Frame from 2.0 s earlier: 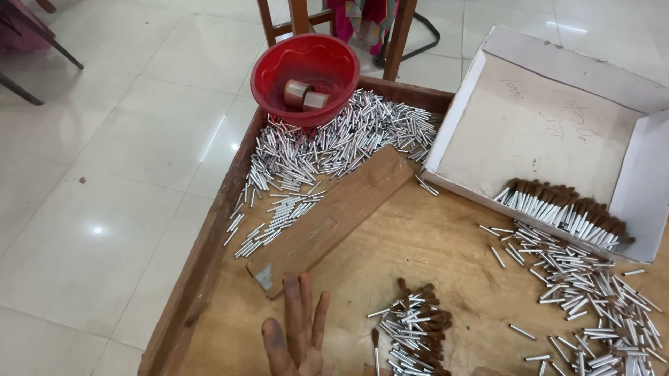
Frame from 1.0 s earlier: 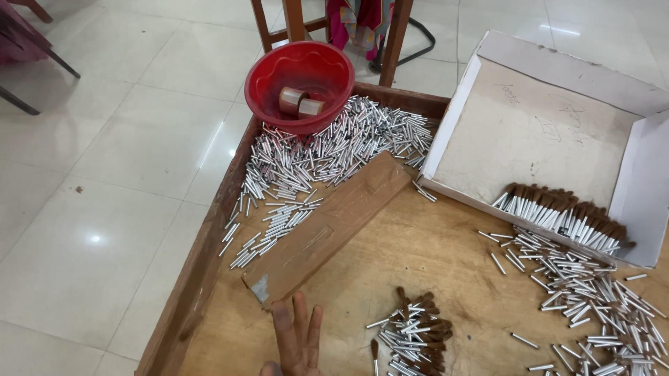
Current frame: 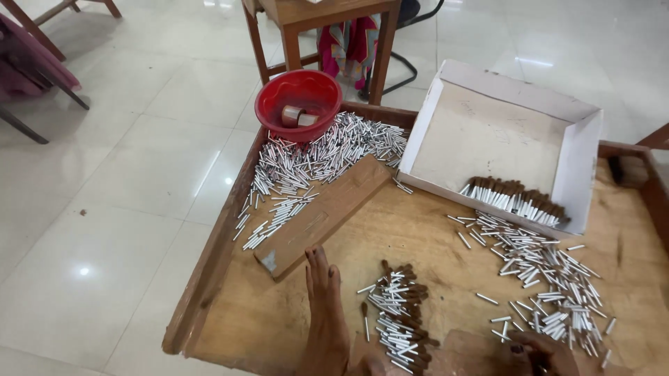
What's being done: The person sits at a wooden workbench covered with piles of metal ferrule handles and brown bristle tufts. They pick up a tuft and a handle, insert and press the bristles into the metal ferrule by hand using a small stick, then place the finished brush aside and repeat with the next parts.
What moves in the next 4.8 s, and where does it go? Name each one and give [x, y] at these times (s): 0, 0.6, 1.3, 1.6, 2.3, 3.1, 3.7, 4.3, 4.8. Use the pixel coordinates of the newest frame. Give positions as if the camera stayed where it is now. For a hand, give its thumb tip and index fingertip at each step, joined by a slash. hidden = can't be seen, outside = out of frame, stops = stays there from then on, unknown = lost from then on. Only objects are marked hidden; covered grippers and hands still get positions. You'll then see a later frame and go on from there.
silver ferrule with brown bristles: hidden outside [369, 373] [389, 373] [407, 373] outside hidden hidden hidden
silver ferrule with brown bristles: [505, 331] [505, 331] [505, 331] [505, 331] [505, 331] [505, 331] outside [440, 363] outside
left hand: outside/[352, 340] outside [366, 372]/[371, 370] outside/[396, 369] outside/[407, 370] outside outside outside outside
right hand: [516, 356]/[510, 336] outside outside outside outside outside outside outside outside

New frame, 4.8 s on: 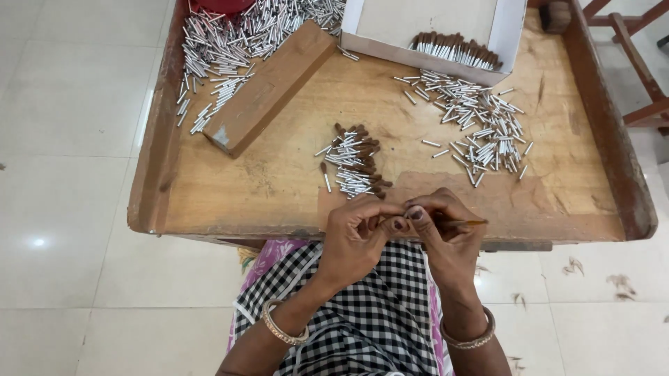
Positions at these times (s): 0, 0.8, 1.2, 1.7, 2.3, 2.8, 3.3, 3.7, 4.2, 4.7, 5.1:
thin stick with yellow tip: [463, 222] [434, 156] [433, 178] [433, 210] [416, 216] [421, 216] [422, 220] [417, 216] [472, 219] [431, 229] [457, 188]
silver ferrule with brown bristles: [406, 211] [355, 186] hidden hidden hidden hidden hidden hidden hidden hidden hidden
silver ferrule with brown bristles: [440, 154] [440, 154] [420, 199] [391, 195] [385, 197] [381, 198] [381, 202] [383, 196] [403, 218] [399, 199] hidden
left hand: [402, 222]/[405, 212] [348, 187]/[359, 173] [413, 197]/[413, 194] [402, 201]/[401, 194] [393, 202]/[398, 194] [392, 204]/[390, 198] [394, 206]/[394, 204] [384, 205]/[391, 194] [393, 225]/[407, 214] [391, 211]/[400, 204] [422, 202]/[428, 189]
right hand: [413, 210]/[411, 206] [447, 166]/[440, 151] [426, 197]/[426, 187] [445, 214]/[434, 207] [426, 218]/[417, 208] [435, 220]/[423, 209] [436, 228]/[425, 212] [424, 221]/[421, 210] [423, 214]/[416, 215] [432, 220]/[433, 213] [464, 194]/[459, 182]

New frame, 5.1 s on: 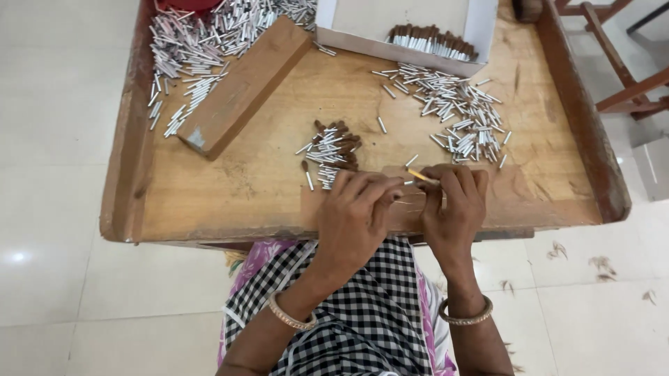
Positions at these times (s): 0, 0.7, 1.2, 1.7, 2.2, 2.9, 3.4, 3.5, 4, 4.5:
thin stick with yellow tip: [426, 179] [409, 197] [461, 212] [418, 173] [384, 142] [395, 193] [397, 190] [403, 191] [437, 194] [393, 221]
silver ferrule with brown bristles: [408, 183] [377, 183] [398, 199] [380, 196] hidden hidden hidden hidden hidden hidden
silver ferrule with brown bristles: [382, 124] [382, 124] [382, 124] [382, 124] [371, 148] [358, 180] [356, 178] [374, 186] [379, 195] [366, 182]
left hand: [393, 195]/[398, 182] [386, 190]/[384, 183] [392, 210]/[401, 197] [382, 204]/[388, 203] [355, 173]/[361, 155] [363, 182]/[362, 178] [355, 183]/[358, 176] [369, 195]/[375, 183] [380, 203]/[386, 192] [369, 193]/[368, 183]
right hand: [434, 184]/[428, 173] [419, 200]/[409, 190] [408, 198]/[408, 192] [388, 207]/[390, 205] [398, 147]/[390, 142] [411, 195]/[398, 187] [403, 194]/[400, 187] [400, 191]/[398, 182] [409, 192]/[395, 187] [396, 206]/[391, 206]

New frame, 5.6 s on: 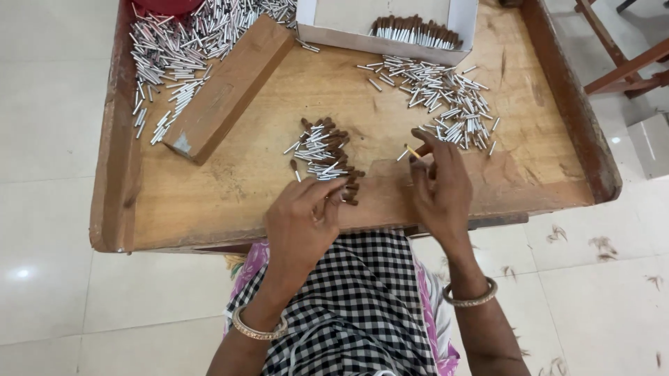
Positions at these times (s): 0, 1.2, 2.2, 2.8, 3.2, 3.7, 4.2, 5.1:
thin stick with yellow tip: [417, 157] [380, 200] hidden [409, 171] [391, 194] [412, 199] [433, 203] [381, 191]
silver ferrule with brown bristles: [402, 155] [352, 180] [365, 191] hidden hidden hidden hidden hidden
silver ferrule with brown bristles: hidden hidden hidden [382, 185] [349, 182] [358, 179] [373, 194] hidden
silver ferrule with brown bristles: hidden hidden hidden [407, 141] [407, 141] [407, 141] [407, 141] [372, 183]
left hand: [337, 194]/[341, 179] [346, 187]/[350, 179] [363, 204]/[368, 196] [373, 186]/[371, 179] [357, 185]/[356, 180] [358, 189]/[357, 176] [356, 202]/[370, 188] [355, 192]/[368, 175]
right hand: [412, 164]/[405, 140] [389, 198]/[380, 194] [370, 202]/[373, 203] [392, 181]/[388, 176] [406, 199]/[394, 191] [391, 195]/[390, 189] [385, 191]/[383, 189] [397, 178]/[383, 172]

